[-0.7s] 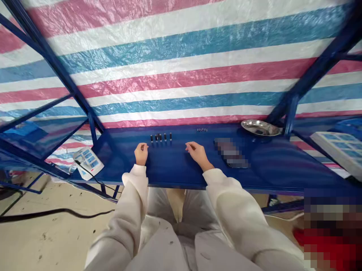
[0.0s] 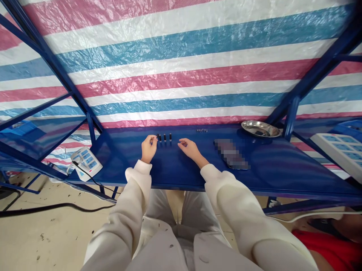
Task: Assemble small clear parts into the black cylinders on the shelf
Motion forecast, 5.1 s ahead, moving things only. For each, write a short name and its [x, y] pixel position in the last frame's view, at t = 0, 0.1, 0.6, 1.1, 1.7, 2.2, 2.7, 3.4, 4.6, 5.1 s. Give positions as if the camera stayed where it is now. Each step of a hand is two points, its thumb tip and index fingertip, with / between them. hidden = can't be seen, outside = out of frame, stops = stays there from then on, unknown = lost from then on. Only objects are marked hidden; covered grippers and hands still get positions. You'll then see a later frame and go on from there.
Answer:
small black cylinder: [170, 136] [170, 136] [171, 137] [174, 136] [171, 142] [170, 143] stops
left hand: [155, 138]/[157, 138] [160, 137]/[161, 137] [162, 143]/[163, 143] [166, 145]/[166, 143] [168, 144]/[167, 142] [166, 145]/[166, 143] [166, 145]/[167, 144] [165, 144]/[167, 146] stops
right hand: [178, 144]/[178, 142] [176, 143]/[175, 140] [169, 141]/[171, 141] [173, 139]/[173, 138] [175, 142]/[172, 142] stops

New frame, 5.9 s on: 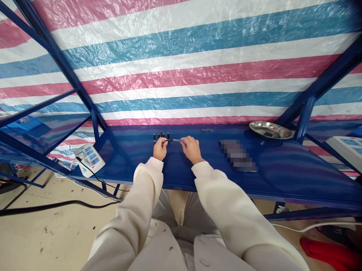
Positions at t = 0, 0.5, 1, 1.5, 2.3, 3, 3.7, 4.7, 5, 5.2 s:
small black cylinder: [170, 140] [172, 144] [175, 147] [192, 130] stops
small black cylinder: [168, 135] [168, 135] [168, 135] [168, 135] [168, 135] [168, 135] [169, 136] [182, 127] stops
small clear part: [176, 141] [176, 144] hidden hidden hidden [198, 130] stops
left hand: [166, 142]/[167, 141] [172, 145]/[172, 144] [172, 146]/[173, 146] [171, 145]/[173, 145] [172, 146]/[173, 146] [170, 145]/[172, 146] [164, 142]/[165, 145] [172, 129]/[171, 127] [180, 127]/[178, 123] [180, 125]/[178, 123]
right hand: [182, 142]/[179, 141] [176, 145]/[174, 145] [174, 149]/[173, 150] [191, 134]/[192, 135] [195, 134]/[195, 134] [197, 134]/[199, 134] [169, 141]/[170, 139] [178, 127]/[178, 124] unknown

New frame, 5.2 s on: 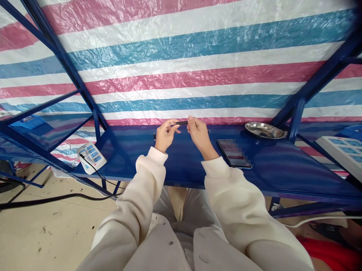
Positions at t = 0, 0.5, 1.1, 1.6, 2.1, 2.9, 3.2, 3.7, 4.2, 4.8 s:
small black cylinder: [182, 123] [181, 124] [179, 124] [181, 121] [176, 123] [175, 124] [178, 129] [175, 137] [191, 132] [192, 132]
left hand: [179, 124]/[178, 122] [177, 123]/[177, 126] [174, 118]/[174, 132] [178, 120]/[177, 125] [171, 119]/[173, 129] [173, 122]/[171, 123] [181, 129]/[178, 129] [175, 133]/[172, 135] [174, 141]/[171, 147] [174, 144]/[171, 149]
right hand: [190, 117]/[189, 129] [189, 117]/[189, 130] [186, 119]/[188, 131] [189, 117]/[188, 128] [185, 121]/[185, 128] [184, 128]/[185, 128] [179, 131]/[179, 130] [177, 139]/[180, 139] [192, 136]/[193, 137] [192, 135]/[192, 135]

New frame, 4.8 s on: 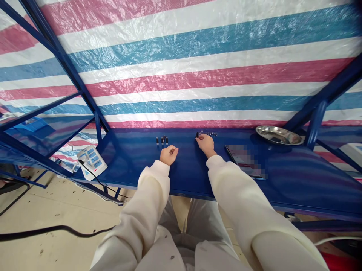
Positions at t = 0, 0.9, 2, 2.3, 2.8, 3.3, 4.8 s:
small black cylinder: [167, 140] [167, 140] [167, 140] [167, 140] [170, 138] [180, 137] [181, 135]
left hand: [177, 149]/[175, 154] [178, 149]/[175, 154] [164, 142]/[165, 147] [163, 141]/[164, 147] [165, 141]/[165, 147] [179, 140]/[178, 135] [177, 132]/[175, 141]
right hand: [197, 139]/[197, 139] [200, 140]/[200, 140] [172, 146]/[172, 142] [166, 144]/[168, 143] [169, 141]/[171, 142] [183, 138]/[183, 138] [186, 128]/[188, 139]

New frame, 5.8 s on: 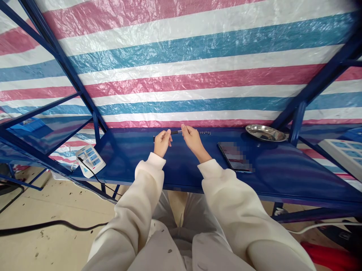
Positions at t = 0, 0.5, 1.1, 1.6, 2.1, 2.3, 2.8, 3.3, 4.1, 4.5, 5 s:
small black cylinder: [174, 132] [170, 131] [171, 136] [174, 145] [191, 137] stops
small clear part: [180, 132] [175, 131] [172, 132] hidden hidden hidden hidden [195, 136] stops
left hand: [170, 130]/[170, 139] [167, 129]/[167, 132] [173, 136]/[171, 137] [175, 143]/[173, 142] [173, 146]/[173, 147] [173, 147]/[174, 148] [173, 147]/[173, 148] [174, 147]/[174, 148] [155, 139]/[158, 143] stops
right hand: [182, 125]/[185, 136] [176, 133]/[178, 134] [175, 137]/[174, 138] [174, 146]/[176, 148] [191, 140]/[191, 141] [192, 139]/[192, 140] [193, 140]/[194, 140] [194, 141]/[196, 141] [177, 141]/[177, 139] [167, 141]/[160, 137] [170, 139]/[167, 138]

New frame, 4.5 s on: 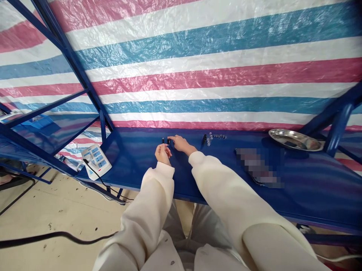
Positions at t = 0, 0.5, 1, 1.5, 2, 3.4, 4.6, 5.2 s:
small black cylinder: [170, 139] [177, 139] [184, 136] [195, 133] [189, 135] [203, 143] [203, 143] hidden
small clear part: hidden hidden hidden hidden [195, 133] hidden [208, 144] [209, 143]
left hand: [163, 142]/[166, 146] [166, 142]/[168, 146] [181, 136]/[175, 131] [192, 134]/[187, 131] [192, 137]/[186, 135] [178, 147]/[177, 150] [178, 148]/[176, 151] [163, 141]/[164, 144]
right hand: [175, 143]/[168, 138] [179, 141]/[176, 140] [188, 131]/[185, 133] [203, 127]/[197, 131] [201, 129]/[196, 131] [203, 146]/[203, 147] [206, 147]/[207, 148] [190, 147]/[190, 147]

